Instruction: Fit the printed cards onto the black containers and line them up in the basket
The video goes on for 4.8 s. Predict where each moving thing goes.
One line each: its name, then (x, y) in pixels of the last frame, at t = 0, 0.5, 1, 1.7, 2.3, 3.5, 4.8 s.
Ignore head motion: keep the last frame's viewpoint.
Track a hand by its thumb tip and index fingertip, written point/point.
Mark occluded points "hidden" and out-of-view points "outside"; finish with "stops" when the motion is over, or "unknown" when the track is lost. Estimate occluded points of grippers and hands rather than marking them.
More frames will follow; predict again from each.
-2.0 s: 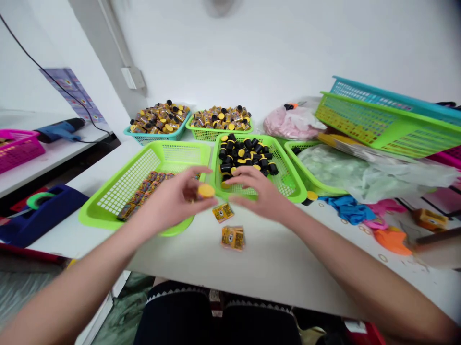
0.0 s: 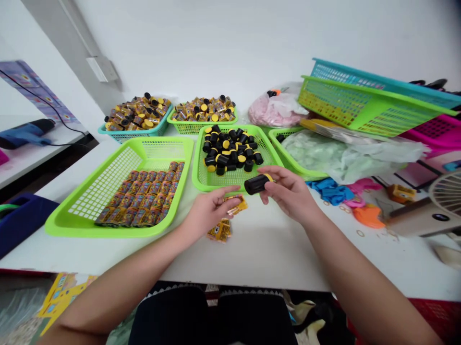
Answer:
black container with yellow lid: (257, 184) (246, 196) (232, 202) (227, 207) (209, 202) (164, 167) (164, 167)
black container with yellow lid: hidden hidden hidden hidden hidden (262, 170) (251, 193)
yellow printed card sleeve: (237, 205) (234, 201) (227, 205) (223, 210) (206, 208) (164, 168) (164, 168)
yellow printed card sleeve: hidden hidden hidden hidden hidden (224, 227) (237, 200)
left hand: (242, 201)/(242, 191) (238, 205)/(241, 200) (240, 213)/(211, 166) (238, 215)/(210, 171) (217, 210)/(215, 185) (219, 241)/(227, 232) (228, 203)/(226, 172)
right hand: (263, 182)/(257, 171) (249, 198)/(246, 189) (240, 204)/(238, 202) (231, 217)/(227, 203) (216, 211)/(216, 188) (263, 174)/(269, 166) (258, 182)/(249, 186)

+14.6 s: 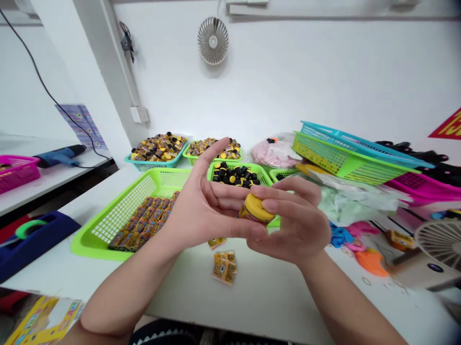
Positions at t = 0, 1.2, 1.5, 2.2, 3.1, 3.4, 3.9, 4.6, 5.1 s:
black container with yellow lid: (255, 210) (239, 225) (171, 176) hidden hidden hidden hidden hidden hidden
black container with yellow lid: hidden hidden hidden hidden (262, 222) (266, 223) (256, 229) (243, 240) (241, 235)
yellow printed card sleeve: (247, 214) (231, 229) (170, 177) hidden hidden hidden hidden hidden hidden
yellow printed card sleeve: hidden hidden hidden hidden (227, 264) (249, 244) (245, 237) (240, 242) (238, 236)
left hand: (266, 225)/(225, 141) (251, 249)/(245, 162) (178, 182)/(177, 180) unknown
right hand: (246, 216)/(256, 202) (241, 229)/(238, 227) (232, 196)/(230, 187) (241, 219)/(234, 218) (258, 231)/(271, 223) (268, 223)/(267, 210) (256, 229)/(252, 219) (248, 249)/(243, 231) (254, 234)/(250, 226)

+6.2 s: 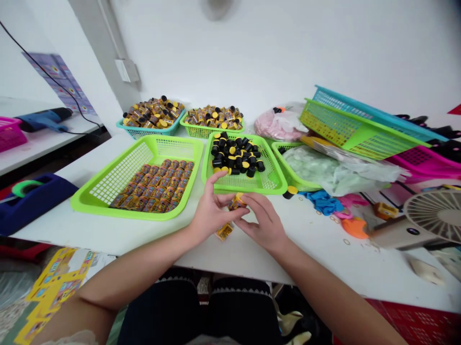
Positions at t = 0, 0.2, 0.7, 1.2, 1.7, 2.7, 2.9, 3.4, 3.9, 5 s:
black container with yellow lid: (237, 202) (215, 200) (158, 151) hidden hidden hidden hidden hidden hidden hidden
black container with yellow lid: hidden hidden (246, 166) (274, 173) (266, 185) (253, 200) (248, 202) (236, 208) (235, 202) (217, 208)
yellow printed card sleeve: (235, 204) (212, 201) hidden hidden hidden hidden hidden hidden hidden hidden
yellow printed card sleeve: hidden hidden (221, 228) (221, 228) (228, 222) (240, 207) (239, 205) (233, 211) (231, 205) (213, 214)
left hand: (249, 211)/(231, 176) (223, 204)/(223, 193) (166, 157)/(161, 154) (195, 176)/(204, 164) (224, 230)/(237, 226) (236, 208)/(235, 180) (243, 212)/(235, 180) (240, 218)/(244, 194) (245, 205)/(221, 173) (223, 217)/(219, 189)
right hand: (237, 214)/(239, 198) (239, 203)/(239, 184) (245, 180)/(241, 169) (271, 178)/(279, 168) (264, 192)/(267, 179) (253, 199)/(254, 196) (249, 205)/(251, 197) (239, 208)/(244, 210) (235, 217)/(240, 195) (226, 219)/(223, 200)

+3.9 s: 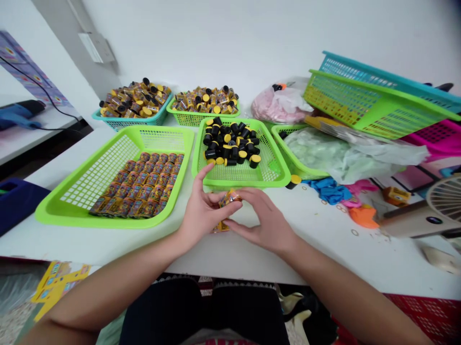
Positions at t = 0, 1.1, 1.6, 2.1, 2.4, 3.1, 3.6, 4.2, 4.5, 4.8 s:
black container with yellow lid: (230, 200) (207, 211) (133, 149) hidden hidden hidden hidden hidden hidden hidden
black container with yellow lid: hidden (248, 158) (249, 166) (274, 166) (267, 170) (268, 173) (261, 195) (256, 198) stops
yellow printed card sleeve: (227, 202) (205, 216) hidden hidden hidden hidden hidden hidden hidden hidden
yellow printed card sleeve: hidden hidden (218, 222) (218, 222) (220, 220) (237, 221) (241, 205) stops
left hand: (241, 203)/(213, 165) (214, 223)/(209, 188) (143, 147)/(140, 146) unknown
right hand: (231, 217)/(235, 193) (219, 222)/(215, 200) (251, 170)/(250, 162) (270, 174)/(281, 160) (266, 178)/(272, 166) (265, 182)/(274, 168) (270, 189)/(263, 182) (261, 198)/(256, 187) (266, 196)/(259, 184) (265, 192)/(256, 185)

